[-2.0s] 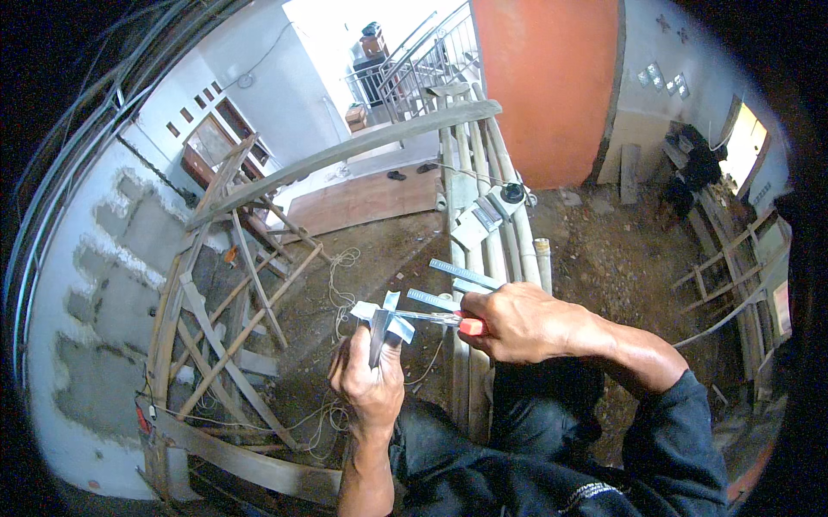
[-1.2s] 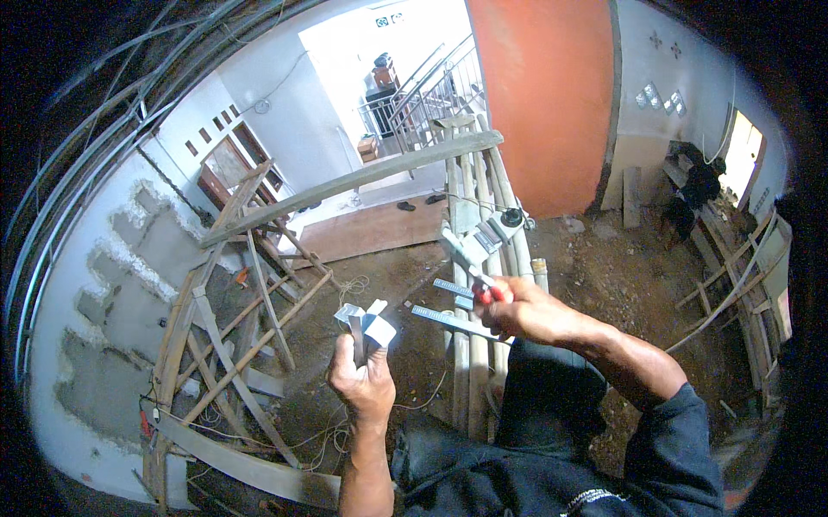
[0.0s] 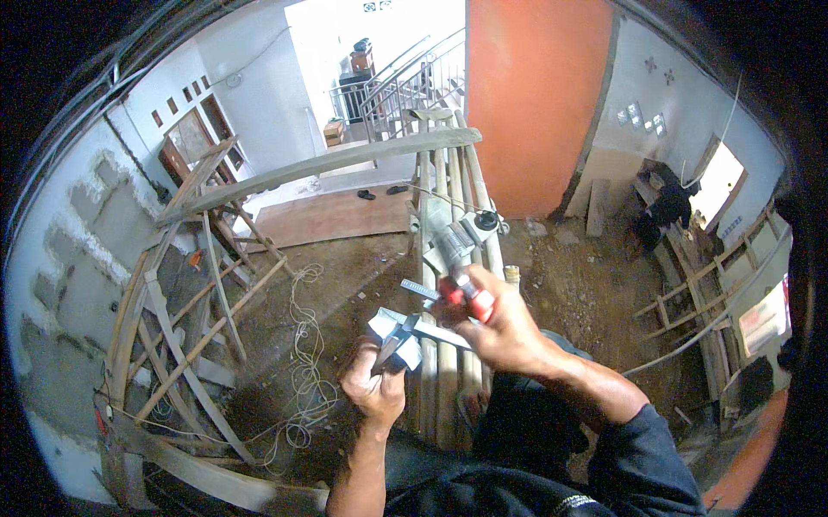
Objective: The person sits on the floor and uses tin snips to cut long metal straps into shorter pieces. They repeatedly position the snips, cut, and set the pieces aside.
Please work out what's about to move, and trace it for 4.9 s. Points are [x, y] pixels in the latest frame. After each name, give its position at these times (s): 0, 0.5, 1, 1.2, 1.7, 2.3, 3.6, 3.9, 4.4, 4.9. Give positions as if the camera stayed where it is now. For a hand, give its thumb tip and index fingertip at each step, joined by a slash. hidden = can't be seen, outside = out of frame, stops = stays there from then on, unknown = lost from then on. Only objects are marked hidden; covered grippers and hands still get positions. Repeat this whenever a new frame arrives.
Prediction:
red-handled tin snips: [461, 282] [446, 340] [458, 322] [473, 311] [482, 301] [495, 289] [458, 328] [461, 294] [485, 253] [460, 269]
long galvanized metal channel: [387, 352] [370, 355] [384, 346] [394, 336] [421, 360] [383, 354] [367, 339] [380, 307] [410, 347] [393, 357]
left hand: [394, 353]/[391, 341] [379, 357]/[373, 338] [422, 332]/[390, 308] [432, 326]/[408, 305] [433, 325]/[449, 352] [429, 326]/[410, 317] [391, 312]/[374, 301] [414, 285]/[396, 290] [433, 268]/[433, 288] [405, 286]/[414, 305]
right hand: [448, 321]/[446, 287] [457, 366]/[457, 340] [472, 341]/[480, 316] [486, 326]/[493, 298] [504, 307]/[501, 273] [506, 303]/[512, 280] [464, 346]/[477, 344] [475, 306]/[481, 287] [502, 264]/[510, 239] [478, 277]/[482, 255]

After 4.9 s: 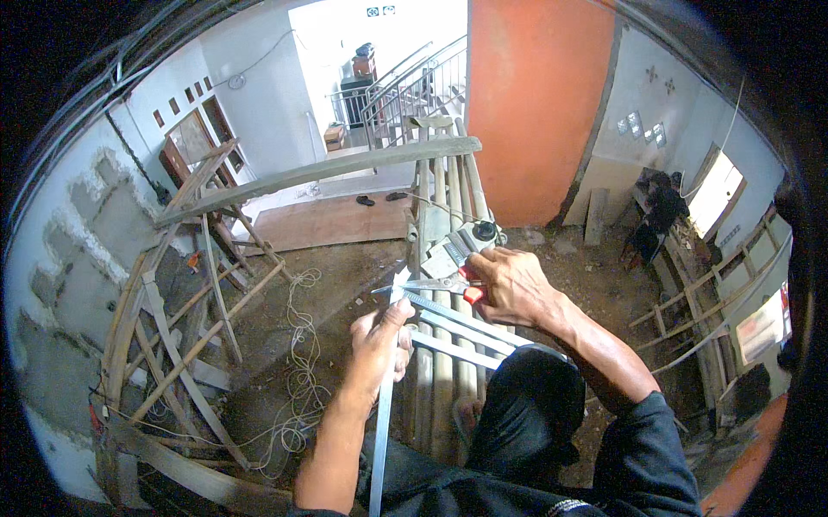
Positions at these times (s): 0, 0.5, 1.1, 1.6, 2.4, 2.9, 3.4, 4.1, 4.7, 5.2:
red-handled tin snips: [457, 284] [501, 311] [480, 321] [468, 343] [468, 328] [513, 271] [444, 362] [483, 295] [515, 308] [579, 264]
long galvanized metal channel: [388, 371] [428, 352] [383, 398] [390, 376] [406, 376] [382, 410] [394, 407] [343, 387] [308, 349] [424, 316]
left hand: [402, 302]/[410, 320] [453, 348]/[432, 346] [399, 361]/[399, 372] [414, 367]/[400, 352] [422, 378]/[418, 383] [384, 398]/[397, 394] [401, 391]/[413, 389] [384, 393]/[363, 374] [213, 394]/[228, 381] [223, 392]/[231, 381]
right hand: [474, 293]/[478, 271] [531, 307]/[520, 282] [495, 332]/[485, 300] [492, 349]/[478, 326] [498, 299]/[487, 281] [524, 305]/[516, 301] [464, 382]/[451, 364] [486, 336]/[478, 322] [479, 341]/[483, 340] [543, 269]/[550, 265]

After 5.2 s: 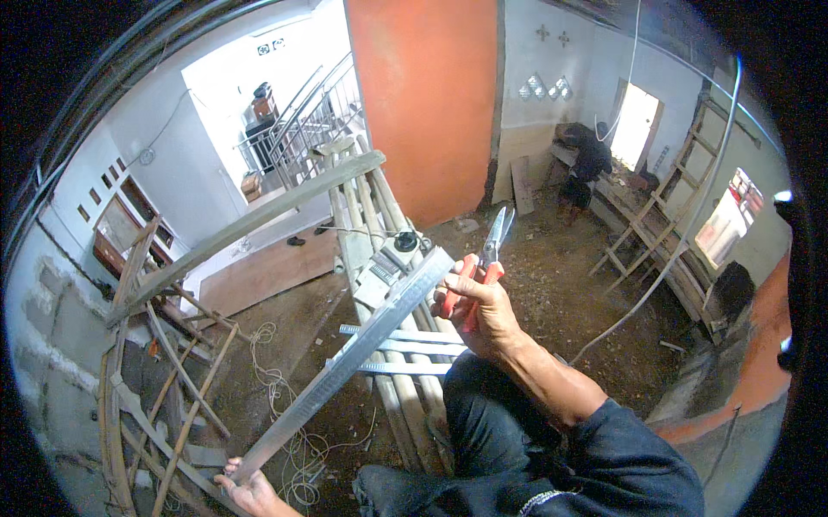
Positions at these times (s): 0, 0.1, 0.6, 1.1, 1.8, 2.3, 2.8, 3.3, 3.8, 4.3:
red-handled tin snips: [488, 256] [495, 252] [406, 380] [411, 465] [404, 459] [405, 460] [406, 462] [408, 464] [410, 463] [415, 467]
long galvanized metal channel: [356, 353] [356, 360] [225, 387] [236, 389] [254, 390] [255, 387] [250, 387] [250, 388] [253, 386] [217, 402]
left hand: [211, 473]/[215, 461] [210, 473]/[215, 459] [255, 396]/[257, 371] [229, 402]/[250, 379] [250, 400]/[274, 380] [257, 395]/[279, 378] [255, 398]/[278, 380] [252, 399]/[276, 379] [255, 394]/[277, 376] [211, 409]/[232, 386]
right hand: [448, 275]/[459, 266] [461, 277]/[468, 261] [372, 419]/[385, 407] [429, 492]/[420, 478] [412, 490]/[402, 476] [414, 487]/[402, 475] [415, 489]/[410, 480] [419, 490]/[412, 484] [424, 492]/[417, 486] [430, 494]/[418, 486]

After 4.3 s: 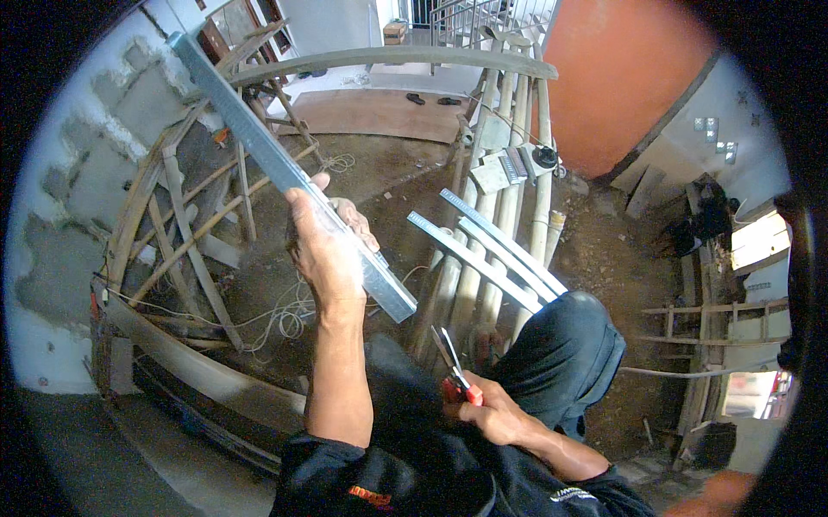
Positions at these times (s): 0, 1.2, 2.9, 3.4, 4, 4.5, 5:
red-handled tin snips: [457, 374] [441, 358] [443, 370] [446, 362] stops
long galvanized metal channel: [298, 187] [345, 189] stops
left hand: [286, 191]/[325, 178] [346, 206]/[375, 232] [318, 194]/[361, 216] [346, 199]/[353, 199] [353, 202]/[365, 200] stops
right hand: [453, 410]/[445, 394] [437, 388]/[441, 367] [445, 403]/[442, 389] [443, 398]/[443, 380] [441, 389]/[440, 368] [443, 392]/[443, 379] [444, 395]/[443, 386]

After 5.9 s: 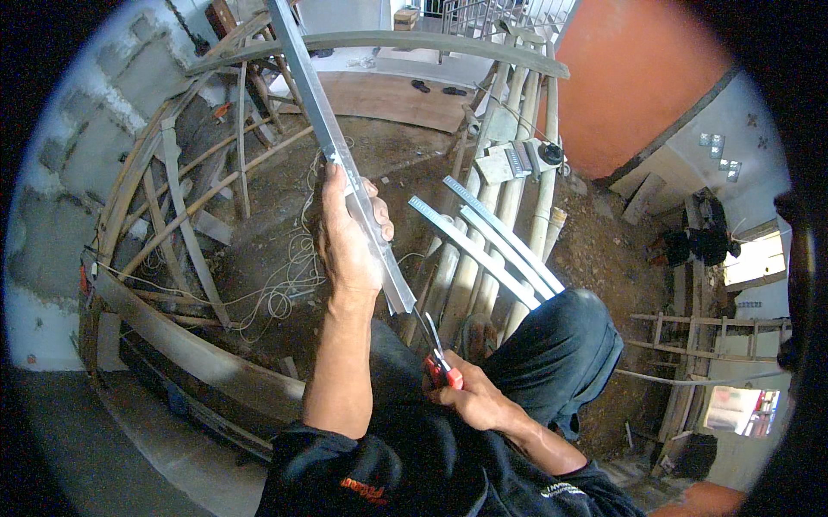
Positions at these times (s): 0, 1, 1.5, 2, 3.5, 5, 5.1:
red-handled tin snips: [439, 355] [436, 347] [438, 345] [436, 344] [437, 346] [477, 342] [494, 340]
long galvanized metal channel: [336, 155] [351, 175] [344, 176] [349, 172] [356, 165] [331, 209] [347, 219]
left hand: [330, 168]/[361, 185] [351, 182]/[370, 207] [343, 182]/[371, 208] [349, 175]/[368, 203] [355, 171]/[378, 199] [346, 215]/[312, 168] [370, 248]/[352, 194]
right hand: [439, 394]/[430, 373] [434, 378]/[441, 359] [436, 379]/[441, 365] [432, 382]/[430, 360] [433, 382]/[427, 365] [484, 365]/[485, 344] [513, 366]/[510, 338]

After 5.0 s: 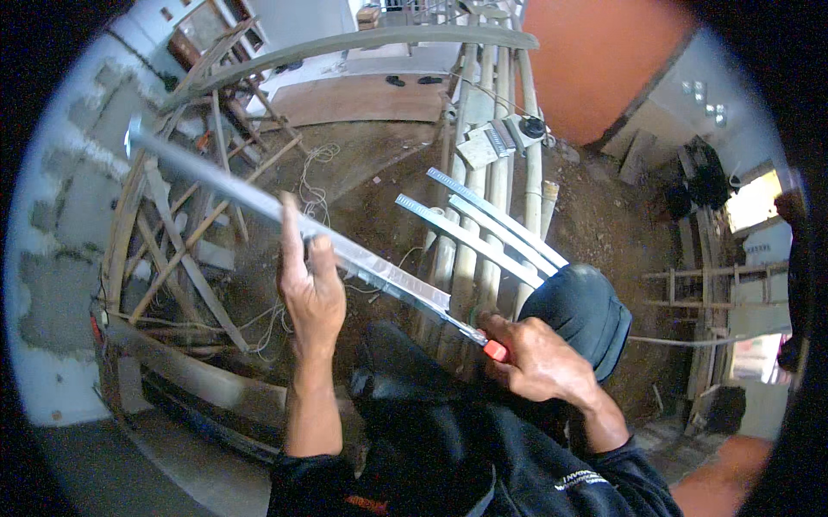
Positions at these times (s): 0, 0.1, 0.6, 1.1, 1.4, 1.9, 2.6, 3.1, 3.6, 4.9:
red-handled tin snips: [476, 336] [493, 332] [528, 273] [500, 247] [533, 221] [506, 218] [512, 205] [601, 164] [634, 209] [604, 217]
long galvanized metal channel: [304, 230] [320, 237] [361, 287] [406, 274] [409, 274] [434, 294] [428, 300] [398, 314] [424, 274] [427, 251]
left hand: [319, 233]/[278, 193] [348, 262]/[321, 211] [380, 285]/[381, 253] [424, 257]/[406, 263] [410, 255]/[421, 274] [443, 260]/[449, 286] [440, 267]/[440, 289] [405, 296]/[416, 292] [430, 275]/[422, 250] [433, 257]/[417, 241]
right hand: [486, 360]/[486, 337] [516, 357]/[510, 328] [563, 285]/[559, 264] [523, 282]/[533, 250] [547, 243]/[557, 204] [515, 226]/[530, 184] [541, 209]/[546, 179] [601, 200]/[601, 185] [607, 230]/[594, 204] [582, 239]/[580, 212]

